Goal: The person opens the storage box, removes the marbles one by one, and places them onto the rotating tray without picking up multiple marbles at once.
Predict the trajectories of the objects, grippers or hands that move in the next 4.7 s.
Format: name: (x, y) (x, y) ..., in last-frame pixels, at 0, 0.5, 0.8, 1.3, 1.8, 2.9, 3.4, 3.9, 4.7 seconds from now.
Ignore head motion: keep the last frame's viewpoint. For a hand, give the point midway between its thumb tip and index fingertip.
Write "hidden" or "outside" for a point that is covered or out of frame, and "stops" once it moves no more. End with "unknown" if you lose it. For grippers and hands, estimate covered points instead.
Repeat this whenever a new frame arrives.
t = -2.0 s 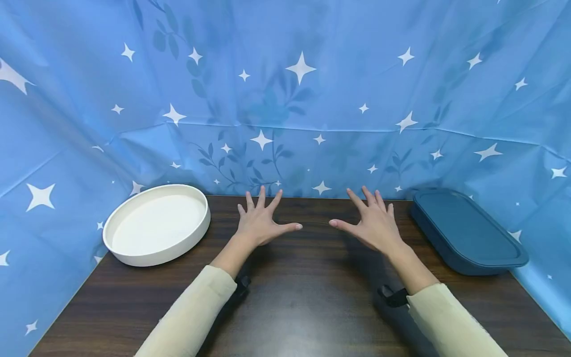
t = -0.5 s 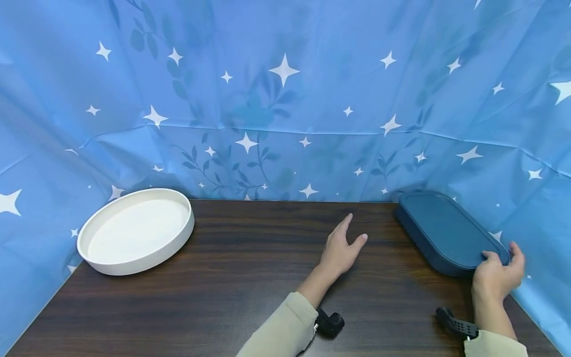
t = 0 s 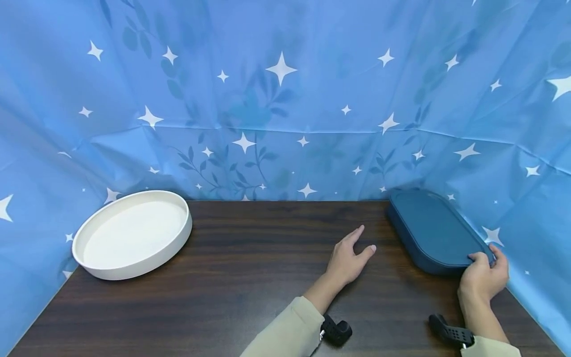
dark blue storage box: (437, 238) (412, 238) (399, 238) (377, 237) (349, 237) (292, 234) stops
dark blue box lid: (439, 227) (412, 228) (399, 228) (377, 227) (349, 226) (292, 222) stops
left hand: (375, 235) (369, 233) (366, 232) (353, 231) (324, 230) (267, 234) (263, 234) (264, 235) (259, 234)
right hand: (491, 251) (460, 251) (445, 250) (420, 245) (389, 241) (326, 234) (293, 248) (286, 255) (286, 256)

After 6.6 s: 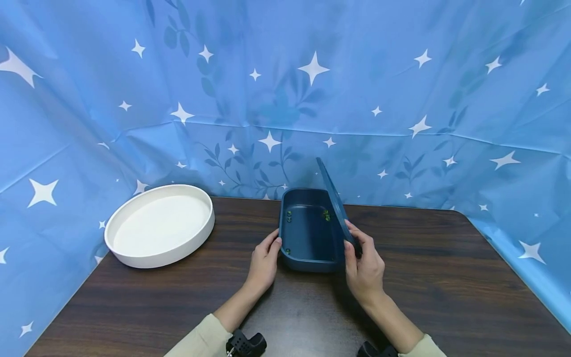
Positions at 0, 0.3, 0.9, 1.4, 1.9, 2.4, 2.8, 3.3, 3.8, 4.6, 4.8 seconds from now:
dark blue box lid: (335, 200) (351, 206) (366, 220) (364, 224) (366, 223) (372, 225) (374, 229) (373, 234) stops
right hand: (355, 239) (374, 232) (399, 234) (393, 231) (395, 229) (406, 227) (410, 235) (411, 244) (412, 248) (379, 230) (364, 218)

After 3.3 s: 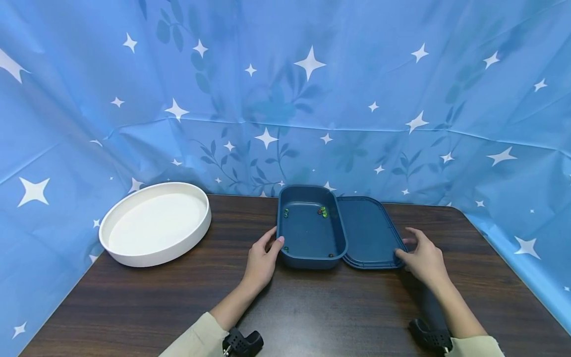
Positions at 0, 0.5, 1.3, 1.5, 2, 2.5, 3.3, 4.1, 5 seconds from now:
left hand: (285, 232) (285, 232) (285, 232) (284, 232) (282, 229) (275, 214) (175, 198) (102, 226) (110, 231)
right hand: (408, 241) (409, 244) (376, 226) (361, 215) (347, 225) (345, 226) (348, 223) (353, 219) (356, 219)

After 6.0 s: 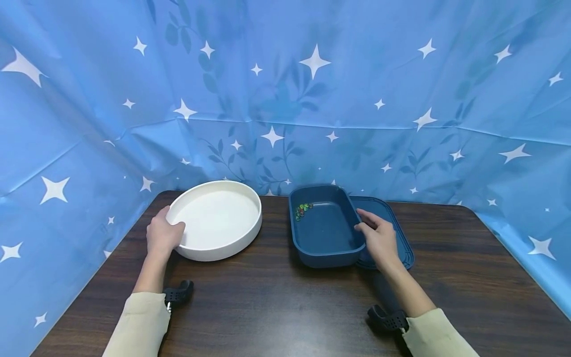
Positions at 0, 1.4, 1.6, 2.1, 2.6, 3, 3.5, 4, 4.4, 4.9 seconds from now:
round white rotating tray: (213, 220) (230, 222) stops
left hand: (174, 216) (189, 215) stops
right hand: (365, 217) (368, 218) (368, 218) (367, 218) (370, 212) (341, 215) (313, 233) (309, 239) (308, 238) (312, 227)

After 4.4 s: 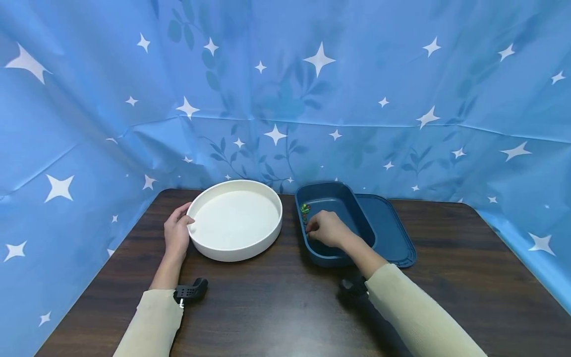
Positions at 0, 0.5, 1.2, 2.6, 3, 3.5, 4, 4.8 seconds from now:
small green glass marble: (309, 233) (313, 222) (302, 202) (250, 202) (248, 212) (248, 217) (249, 221) (249, 221)
right hand: (312, 235) (316, 224) (300, 206) (251, 205) (251, 214) (251, 219) (253, 211) (307, 199)

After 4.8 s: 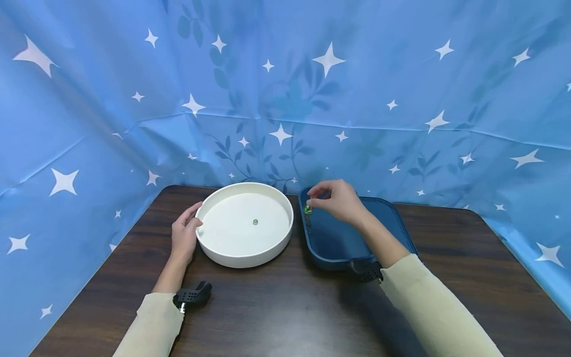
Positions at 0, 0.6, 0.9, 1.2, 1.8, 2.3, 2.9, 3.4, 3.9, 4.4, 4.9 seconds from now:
small green glass marble: hidden hidden hidden (311, 231) (312, 233) (311, 227) (306, 215) (280, 210) (262, 216) (257, 222) (257, 227)
right hand: (311, 201) (315, 220) (315, 224) (315, 228) (315, 234) (315, 229) (310, 213) (284, 209) (266, 214) (261, 221) (262, 227)

